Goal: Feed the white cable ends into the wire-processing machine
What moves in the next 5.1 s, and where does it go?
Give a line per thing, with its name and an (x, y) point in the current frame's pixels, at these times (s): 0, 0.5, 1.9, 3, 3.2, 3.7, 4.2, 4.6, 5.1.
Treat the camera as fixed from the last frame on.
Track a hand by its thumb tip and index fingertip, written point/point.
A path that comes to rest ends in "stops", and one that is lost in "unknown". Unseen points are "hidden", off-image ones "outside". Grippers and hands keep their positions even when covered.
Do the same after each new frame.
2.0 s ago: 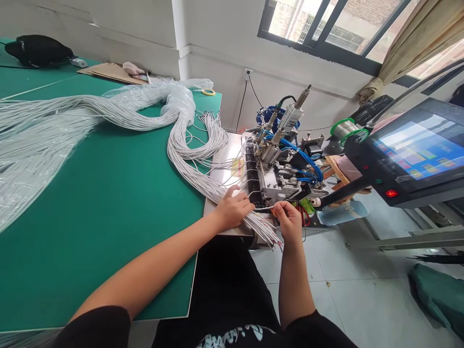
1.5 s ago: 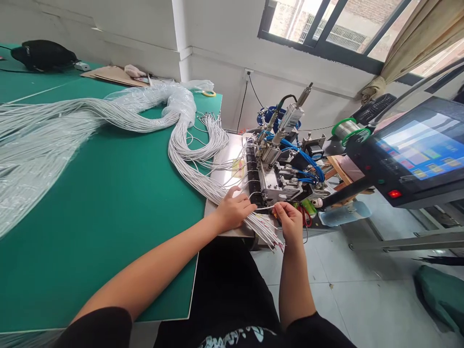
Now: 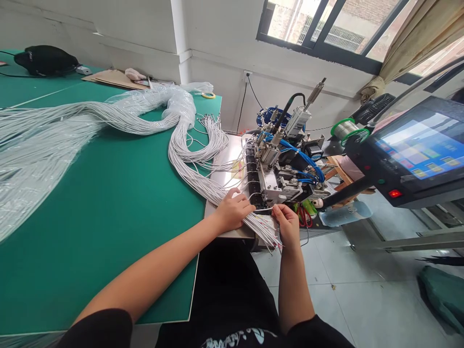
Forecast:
white cable: (264, 210) (264, 209) (262, 206) (255, 194) (255, 194) (255, 194) hidden hidden hidden
right hand: (274, 206)/(272, 212) (274, 207)/(272, 213) (271, 206)/(273, 213) (284, 219)/(282, 224) (282, 228)/(279, 231) (281, 227)/(279, 230) (282, 213)/(280, 212) stops

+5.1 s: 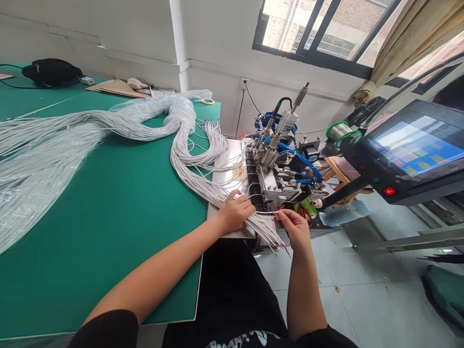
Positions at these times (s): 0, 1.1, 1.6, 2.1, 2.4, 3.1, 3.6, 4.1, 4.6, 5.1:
white cable: (266, 213) (267, 213) (268, 211) (266, 211) (268, 207) (266, 200) (269, 203) (262, 201) (262, 201) hidden
right hand: (280, 213)/(277, 213) (278, 214)/(276, 214) (278, 210)/(276, 208) (278, 207)/(274, 207) (274, 209)/(274, 210) (272, 207)/(274, 214) (271, 207)/(274, 214) (280, 207)/(281, 216) (283, 210)/(282, 218) (282, 211)/(281, 219)

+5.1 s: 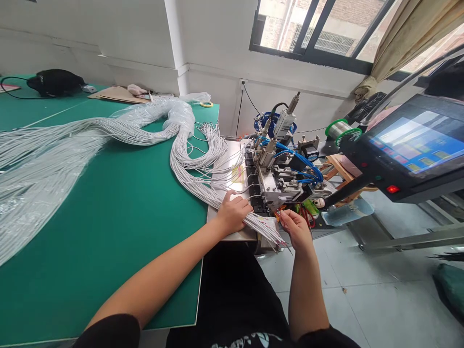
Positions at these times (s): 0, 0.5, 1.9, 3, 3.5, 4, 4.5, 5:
white cable: hidden hidden (265, 218) (271, 209) (266, 210) (263, 208) (261, 207) (255, 197)
left hand: (243, 213)/(248, 212) (244, 214)/(249, 213) (244, 216)/(256, 211) (251, 216)/(258, 211) (250, 210)/(257, 209) (245, 211)/(251, 210) stops
right hand: (281, 212)/(281, 220) (280, 213)/(280, 221) (274, 223)/(273, 226) (282, 205)/(279, 203) (274, 208)/(273, 209) (271, 208)/(275, 215) (278, 210)/(277, 217) (277, 232)/(277, 234)

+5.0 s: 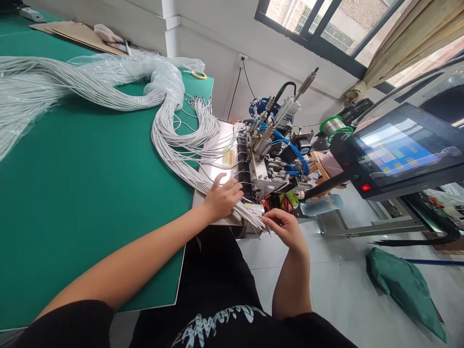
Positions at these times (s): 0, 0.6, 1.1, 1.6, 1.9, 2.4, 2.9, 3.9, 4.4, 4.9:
white cable: (254, 214) (253, 204) (253, 196) (255, 195) (256, 192) (257, 195) (252, 196) (245, 183) hidden hidden
white cable: hidden hidden hidden hidden hidden hidden hidden (249, 203) (249, 192) (252, 197)
right hand: (264, 219)/(263, 221) (264, 200)/(265, 204) (268, 209)/(265, 210) (267, 197)/(265, 197) (271, 193)/(269, 194) (271, 191)/(268, 196) (260, 196)/(261, 202) (259, 206)/(258, 206) (260, 194)/(259, 196) (262, 196)/(262, 201)

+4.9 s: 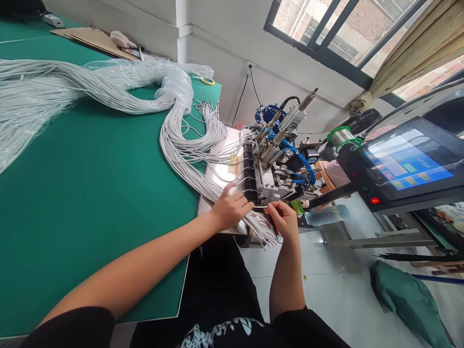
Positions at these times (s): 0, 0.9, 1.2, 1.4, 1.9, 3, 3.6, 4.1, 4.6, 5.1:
left hand: (247, 204)/(250, 205) (237, 208)/(245, 205) (236, 208)/(242, 206) (236, 209)/(244, 204) (243, 204)/(249, 205) (240, 206)/(246, 207) (244, 207)/(256, 206) (245, 207)/(254, 208) (242, 208)/(252, 207) (241, 209)/(251, 208)
right hand: (268, 205)/(268, 210) (265, 204)/(267, 212) (271, 206)/(269, 212) (274, 208)/(271, 212) (270, 219)/(266, 219) (283, 221)/(286, 229) (279, 211)/(277, 213) (278, 204)/(275, 203) (279, 204)/(274, 201) (278, 207)/(273, 206)

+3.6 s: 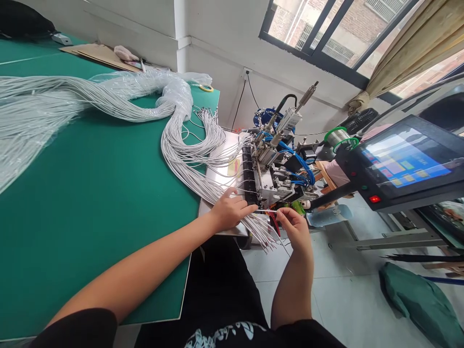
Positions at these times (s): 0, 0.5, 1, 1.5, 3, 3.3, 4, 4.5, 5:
white cable: (267, 211) (265, 209) (264, 208) (263, 211) (261, 211) (261, 211) (258, 203) stops
right hand: (278, 212)/(277, 214) (277, 205)/(275, 204) (278, 205)/(273, 202) (277, 208)/(272, 207) (273, 210)/(270, 209) (273, 210)/(269, 210) (268, 205)/(266, 209) (266, 204)/(267, 212) (265, 205)/(266, 213)

